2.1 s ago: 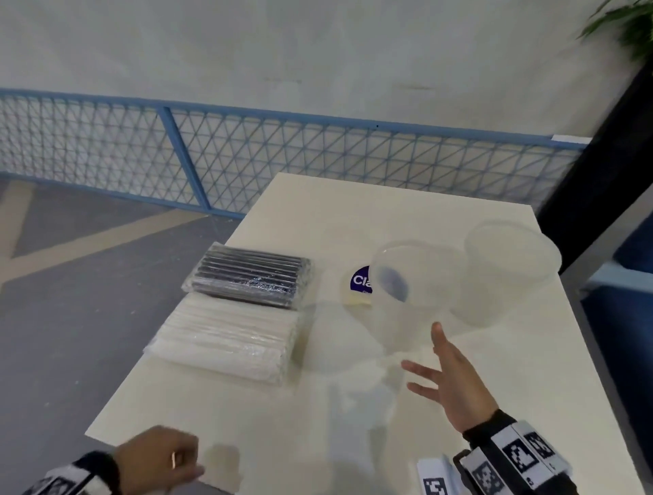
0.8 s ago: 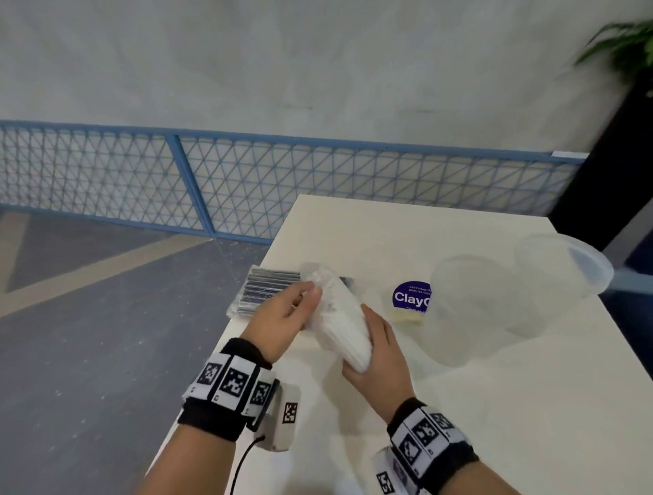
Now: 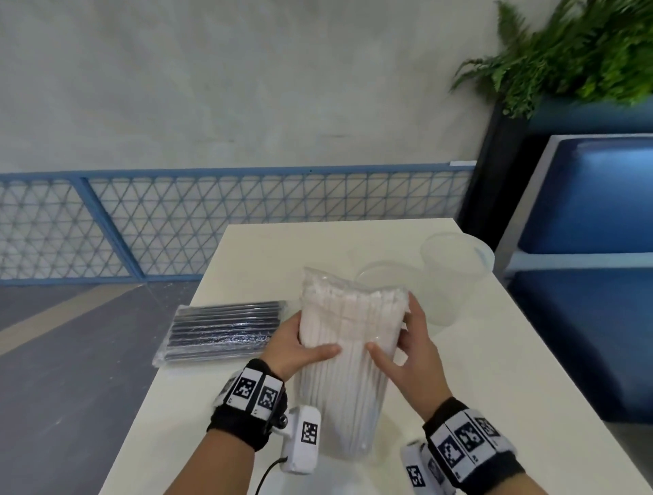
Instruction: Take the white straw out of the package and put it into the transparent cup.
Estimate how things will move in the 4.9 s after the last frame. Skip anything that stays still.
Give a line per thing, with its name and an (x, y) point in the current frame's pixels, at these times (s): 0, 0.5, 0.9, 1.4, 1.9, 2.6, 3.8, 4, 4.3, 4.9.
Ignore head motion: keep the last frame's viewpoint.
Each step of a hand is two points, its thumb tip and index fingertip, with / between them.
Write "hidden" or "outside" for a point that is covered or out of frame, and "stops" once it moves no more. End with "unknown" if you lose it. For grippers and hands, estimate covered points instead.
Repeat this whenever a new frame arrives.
clear plastic package for white straws: (347, 359) (346, 363) (341, 344) (326, 333) (326, 335) (333, 335) (325, 314) (321, 314) (323, 310) (319, 315)
bunch of white wrapped straws: hidden hidden hidden hidden hidden (332, 280) (333, 252) (330, 260) (352, 227) (371, 208)
left hand: (344, 354)/(330, 318) (348, 357)/(335, 325) (337, 355)/(330, 320) (332, 346)/(315, 311) (339, 354)/(326, 321) (333, 342)/(323, 319) (341, 312)/(325, 296) (344, 313)/(324, 288) (340, 308)/(324, 290) (328, 301)/(315, 290)
right hand: (365, 345)/(402, 289) (385, 317)/(376, 313) (409, 237)/(421, 233) (330, 294)/(321, 274) (310, 326)/(313, 307) (329, 276)/(326, 255) (320, 234)/(333, 220) (311, 254)/(318, 248) (341, 201)/(338, 208) (335, 214)/(340, 215)

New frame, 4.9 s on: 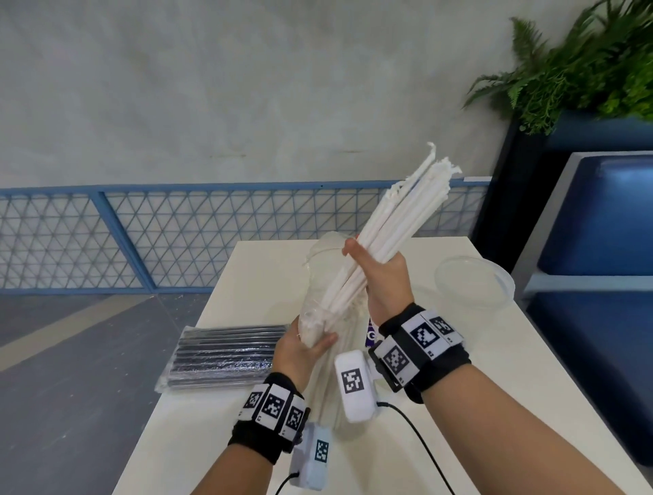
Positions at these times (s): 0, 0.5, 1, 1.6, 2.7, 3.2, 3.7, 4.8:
clear plastic package for white straws: (326, 345) (322, 342) (332, 334) (339, 336) (317, 342) (314, 335) (319, 342) (321, 339)
bunch of white wrapped straws: (383, 237) (418, 245) (478, 223) (416, 311) stops
left hand: (337, 333)/(322, 319) (325, 324)/(307, 311) (324, 318)/(312, 308) (334, 327)/(318, 312) (334, 352)/(315, 315) (329, 343)/(307, 312) (332, 351)/(306, 314) (337, 350)/(311, 306)
right hand: (345, 243)/(349, 244) (381, 241)/(380, 240) (435, 227)/(437, 227) (403, 273)/(419, 261) (331, 307)/(330, 294) (328, 324)/(340, 322) (344, 309)/(347, 317) (318, 319)/(332, 301)

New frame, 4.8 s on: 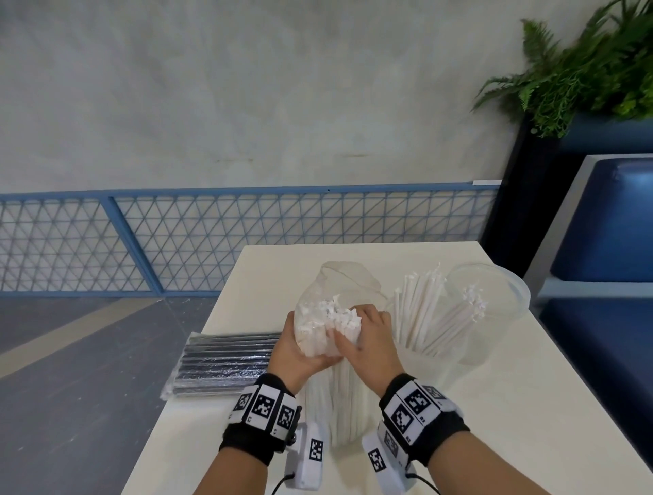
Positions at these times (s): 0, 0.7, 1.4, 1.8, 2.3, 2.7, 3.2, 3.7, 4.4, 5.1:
clear plastic package for white straws: (329, 349) (339, 348) (368, 355) (365, 356) (359, 346) (357, 340) (353, 341) (349, 347) (342, 343) (347, 352)
bunch of white wrapped straws: (345, 329) (369, 333) (408, 323) (430, 299) (453, 281) (496, 258) (459, 275) (433, 316) (414, 284) hidden
left hand: (345, 360)/(318, 314) (355, 366)/(332, 317) (389, 382)/(354, 325) (371, 379)/(349, 331) (365, 367)/(341, 322) (357, 351)/(335, 317) (354, 347)/(330, 322) (355, 357)/(330, 330) (345, 355)/(327, 325) (359, 367)/(327, 326)
right hand: (326, 328)/(340, 309) (350, 302)/(356, 291) (399, 277)/(407, 274) (438, 253)/(442, 253) (452, 248)/(454, 250) (497, 227)/(496, 228) (441, 261)/(450, 255) (425, 303)/(447, 277) (401, 279)/(402, 265) (359, 341)/(356, 299)

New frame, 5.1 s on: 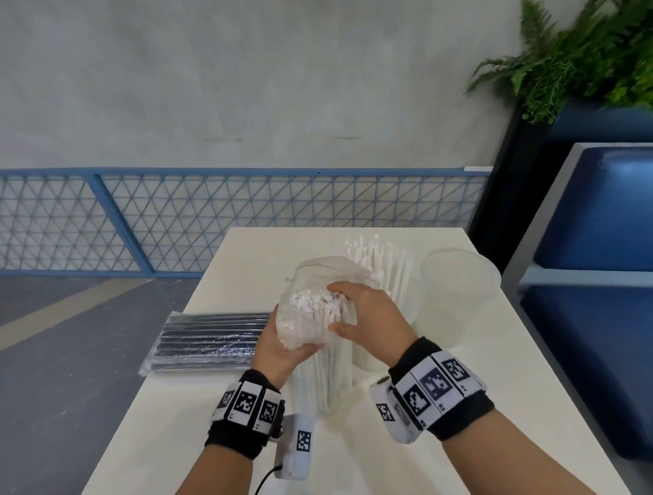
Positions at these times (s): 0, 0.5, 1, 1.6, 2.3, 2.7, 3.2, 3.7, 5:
clear plastic package for white straws: (316, 332) (312, 336) (313, 336) (319, 322) (324, 331) (313, 323) (313, 324) (316, 331) (310, 350)
bunch of white wrapped straws: hidden (329, 323) (347, 311) (369, 286) (371, 288) (405, 264) (415, 257) (385, 272) hidden
left hand: (327, 346)/(300, 306) (326, 350)/(307, 308) (321, 347)/(302, 315) (326, 343)/(309, 311) (331, 345)/(314, 313) (321, 336)/(298, 310) (309, 330)/(291, 308) (317, 339)/(298, 313) (323, 356)/(307, 309)
right hand: (327, 321)/(326, 280) (312, 330)/(322, 305) (339, 273)/(337, 276) (358, 249)/(358, 266) (355, 257)/(359, 252) (419, 226)/(425, 226) (401, 226)/(406, 224) (379, 258)/(382, 233) (301, 339)/(306, 312)

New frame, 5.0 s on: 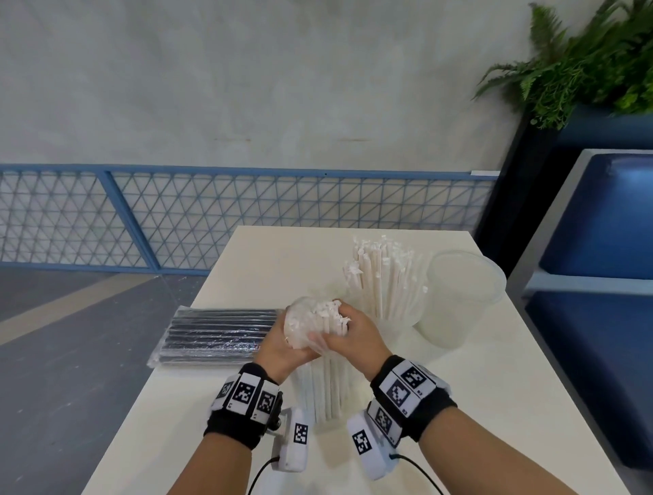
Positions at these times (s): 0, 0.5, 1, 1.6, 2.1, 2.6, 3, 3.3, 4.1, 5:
clear plastic package for white straws: (316, 345) (318, 337) (320, 329) (323, 328) (302, 325) (314, 325) (316, 328) (317, 332) (312, 343) (315, 351)
bunch of white wrapped straws: (332, 329) (344, 327) (358, 304) (388, 271) (435, 247) (407, 259) (390, 269) (389, 278) hidden hidden
left hand: (329, 352)/(313, 306) (326, 344)/(318, 317) (324, 342)/(316, 325) (320, 341)/(312, 322) (293, 324)/(284, 316) (305, 329)/(299, 317) (308, 331)/(301, 316) (308, 334)/(302, 318) (335, 355)/(320, 315) (344, 378)/(330, 308)
right hand: (307, 334)/(313, 308) (331, 292)/(335, 285) (351, 260)/(354, 261) (417, 215)/(415, 219) (483, 188)/(488, 183) (397, 228)/(407, 208) (382, 244)/(380, 225) (395, 256)/(381, 243) (303, 344)/(318, 304) (307, 342)/(312, 316)

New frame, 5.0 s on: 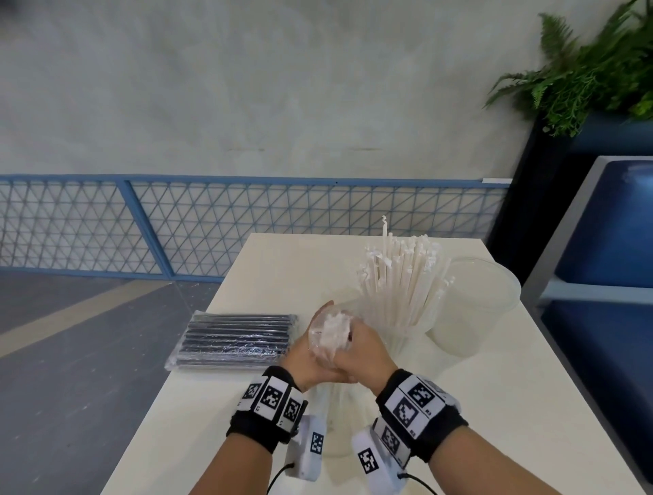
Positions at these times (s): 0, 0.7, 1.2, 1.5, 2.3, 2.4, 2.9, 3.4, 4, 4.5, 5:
clear plastic package for white straws: (329, 355) (325, 343) (328, 330) (319, 325) (318, 320) (314, 328) (380, 409) (468, 454) (465, 458) (478, 455) (486, 463)
bunch of white wrapped straws: (334, 337) (354, 302) (450, 233) (429, 237) (401, 272) (398, 272) (393, 287) stops
left hand: (358, 382)/(343, 314) (359, 357)/(343, 327) (330, 341)/(328, 336) (323, 333)/(322, 328) (324, 333)/(326, 335) (322, 333)/(325, 337) (352, 365)/(342, 366) (441, 412)/(421, 425) (408, 401)/(406, 413) (479, 452)/(459, 395) outside/(446, 420)
right hand: (322, 347)/(326, 321) (331, 293)/(335, 286) (443, 192)/(449, 193) (412, 212)/(413, 211) (384, 268)/(409, 249) (377, 287)/(400, 263) (457, 396)/(455, 373) (518, 428)/(508, 424) (498, 459)/(488, 412) (497, 475)/(493, 416) outside/(509, 416)

